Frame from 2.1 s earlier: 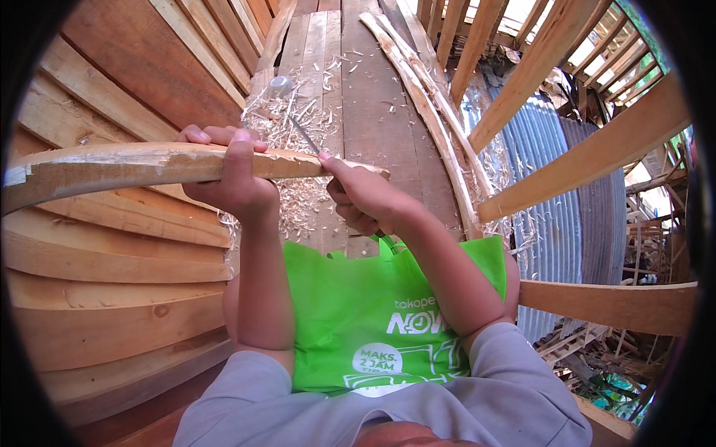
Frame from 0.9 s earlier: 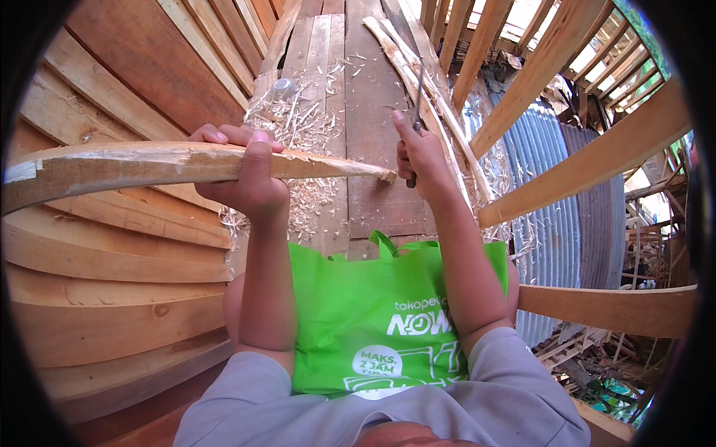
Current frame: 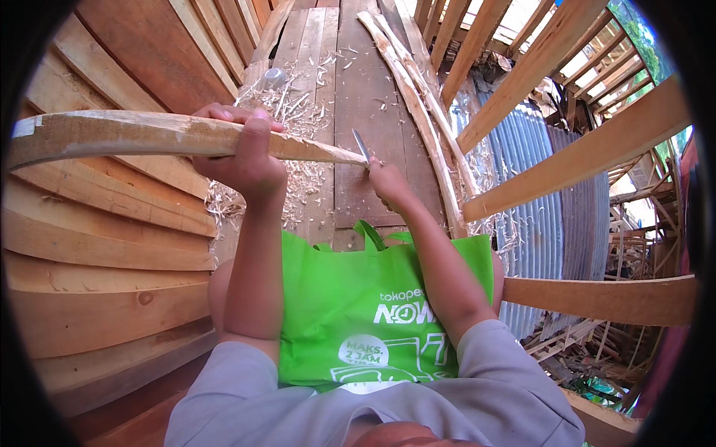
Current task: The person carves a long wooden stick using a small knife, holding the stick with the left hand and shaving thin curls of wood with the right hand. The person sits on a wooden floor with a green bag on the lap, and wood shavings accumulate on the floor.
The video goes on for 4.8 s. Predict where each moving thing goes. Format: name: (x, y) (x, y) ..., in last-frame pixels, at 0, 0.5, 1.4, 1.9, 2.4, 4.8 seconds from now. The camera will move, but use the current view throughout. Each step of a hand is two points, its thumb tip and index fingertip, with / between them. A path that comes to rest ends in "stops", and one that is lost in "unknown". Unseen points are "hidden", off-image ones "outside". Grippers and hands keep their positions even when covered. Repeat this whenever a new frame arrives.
small knife: (367, 156) (356, 157) (357, 159) (351, 159) (356, 160) (315, 145)
left hand: (256, 110)/(228, 114) (244, 111)/(216, 112) (240, 108)/(215, 110) (232, 110)/(205, 111) (236, 102)/(209, 103) (231, 121)/(204, 114)
right hand: (367, 156)/(371, 185) (363, 161)/(362, 187) (354, 158)/(359, 185) (359, 172)/(357, 184) (362, 165)/(358, 187) (327, 162)/(326, 185)

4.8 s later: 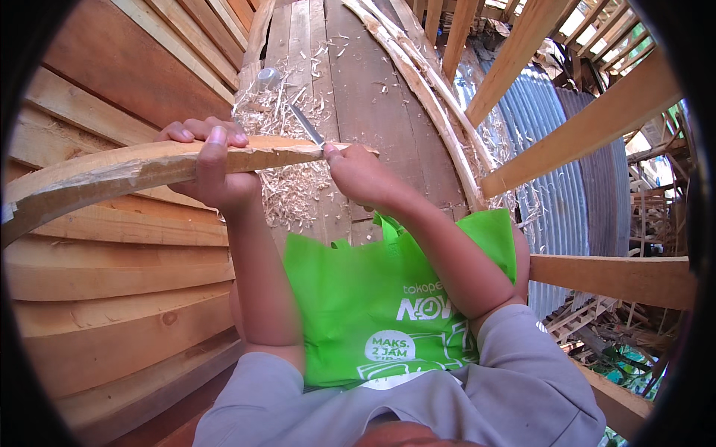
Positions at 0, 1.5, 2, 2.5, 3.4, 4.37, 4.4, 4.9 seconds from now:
small knife: (318, 139) (325, 147) (313, 134) (316, 134) (370, 94) (355, 146) (344, 146) (325, 145)
left hand: (216, 134)/(187, 133) (224, 129)/(190, 133) (229, 131)/(196, 134) (231, 129)/(199, 132) (232, 129)/(199, 134) (226, 126)/(199, 131) (223, 128)/(196, 134) (219, 132)/(196, 141)
right hand: (332, 155)/(336, 178) (325, 138)/(355, 171) (323, 136)/(351, 172) (325, 133)/(350, 170) (371, 93)/(384, 124) (368, 145)/(372, 168) (360, 144)/(366, 168) (341, 142)/(345, 165)

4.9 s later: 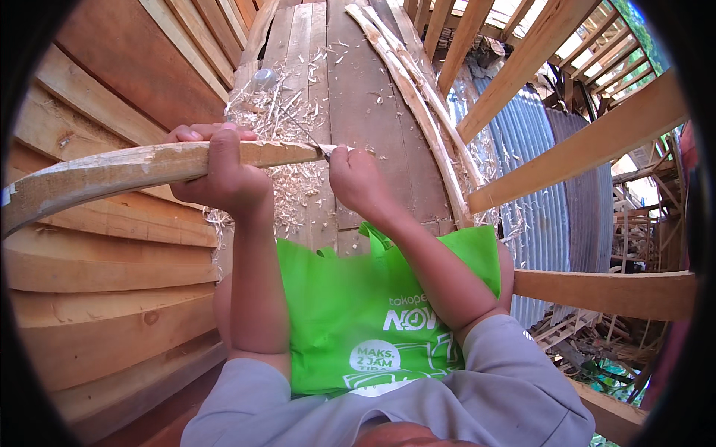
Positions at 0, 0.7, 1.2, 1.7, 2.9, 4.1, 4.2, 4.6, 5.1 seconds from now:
long carved wooden stick: (185, 161) (184, 156) (182, 158) (177, 159) (177, 165) (170, 154) (170, 155) (164, 158) (169, 150)
small knife: (321, 151) (348, 148) (357, 149) (359, 146) (318, 151) (363, 149) (359, 149) stops
left hand: (222, 126)/(198, 134) (230, 121)/(202, 128) (231, 119)/(205, 127) (228, 123)/(204, 129) (238, 137)/(205, 135) (243, 125)/(210, 125) (243, 127)/(209, 126) (240, 126)/(207, 123) (237, 116)/(207, 120)
right hand: (337, 149)/(338, 173) (360, 147)/(358, 167) (371, 149)/(368, 168) (375, 151)/(372, 172) (346, 149)/(347, 169) (378, 153)/(379, 170) (369, 154)/(370, 170) stops

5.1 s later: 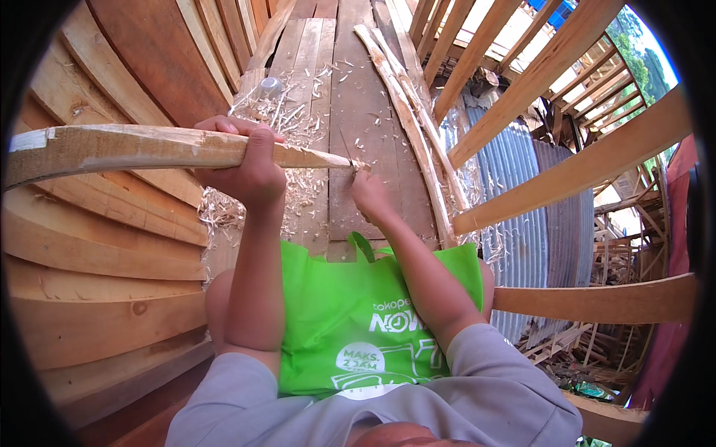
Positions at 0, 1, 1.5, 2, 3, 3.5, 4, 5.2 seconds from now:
long carved wooden stick: (192, 149) (181, 131) (167, 135) (161, 130) (170, 137) (171, 134) (172, 137) (213, 147)
small knife: (351, 162) (340, 170) (318, 150) (338, 169) (335, 168) (336, 167) (334, 167) (346, 173)
left hand: (257, 127)/(231, 126) (250, 104)/(187, 120) (311, 329)/(430, 224) (325, 397)/(525, 383) (381, 423)/(498, 371) (387, 347)/(421, 285) (260, 160)/(253, 127) (270, 146)/(258, 134)
right hand: (365, 171)/(361, 190) (326, 173)/(333, 172) (323, 172)/(325, 171) (325, 171)/(328, 171) (322, 171)/(326, 173) (323, 172)/(326, 173) (321, 170)/(326, 173) (352, 176)/(354, 198)

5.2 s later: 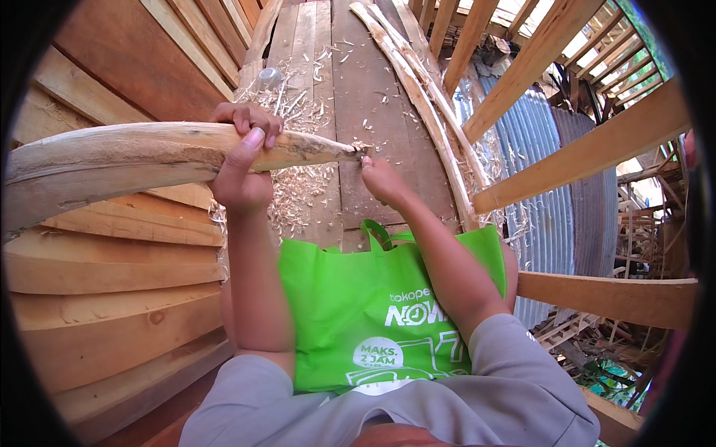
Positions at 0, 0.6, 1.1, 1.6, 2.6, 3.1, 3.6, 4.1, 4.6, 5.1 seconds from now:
long carved wooden stick: (196, 151) (199, 152) (202, 149) (195, 149) (182, 136) (176, 154) (181, 135) (178, 128) (193, 106) (184, 106)
small knife: (359, 156) (337, 144) (366, 151) (369, 153) (351, 164) (332, 156) (338, 154) (348, 155) (339, 169) (323, 153)
left hand: (257, 141)/(243, 129) (258, 150)/(242, 133) (262, 161)/(249, 140) (264, 156)/(253, 133) (233, 151)/(227, 126) (230, 164)/(219, 142) (229, 137)/(237, 108) (204, 133)/(245, 91) (255, 140)/(266, 85) (261, 92)/(228, 82)
right hand: (365, 159)/(369, 182) (339, 151)/(344, 175) (367, 154)/(376, 179) (374, 157)/(379, 178) (355, 163)/(365, 190) (336, 159)/(343, 183) (341, 156)/(347, 180) (354, 159)/(358, 186) (341, 160)/(351, 192) (337, 165)/(343, 194)

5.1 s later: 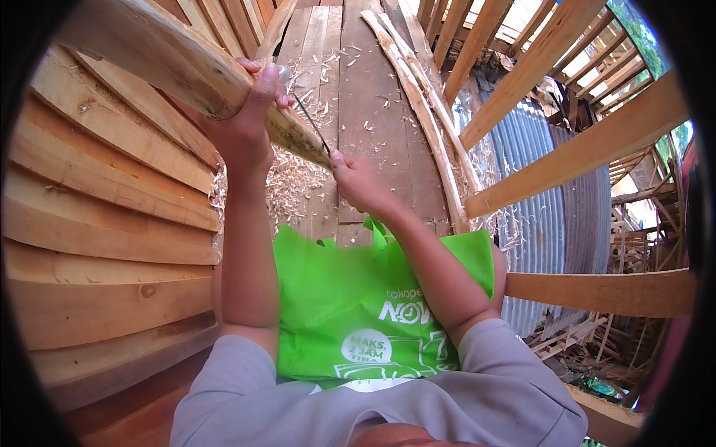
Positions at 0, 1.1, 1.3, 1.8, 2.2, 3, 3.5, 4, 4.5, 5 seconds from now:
long carved wooden stick: (207, 76) (203, 77) (198, 83) (200, 85) (212, 80) (216, 83) (214, 84) (217, 83) (223, 84) (212, 93)
small knife: (324, 145) (345, 166) (336, 164) (349, 170) (356, 157) (349, 153) (417, 156) (390, 181) (404, 184) (410, 183)
left hand: (278, 72)/(250, 61) (259, 65)/(238, 62) (257, 68)/(236, 64) (253, 70)/(232, 65) (270, 67)/(246, 60) (263, 66)/(241, 61) (263, 67)/(242, 61) (271, 59)/(242, 55) (277, 60)/(245, 55) (266, 64)/(231, 59)
right hand: (337, 158)/(340, 187) (349, 163)/(357, 190) (341, 165)/(345, 188) (356, 165)/(370, 179) (366, 165)/(367, 179) (349, 160)/(358, 184) (406, 143)/(396, 160) (388, 160)/(389, 164) (377, 206)/(382, 203) (379, 206)/(385, 200)

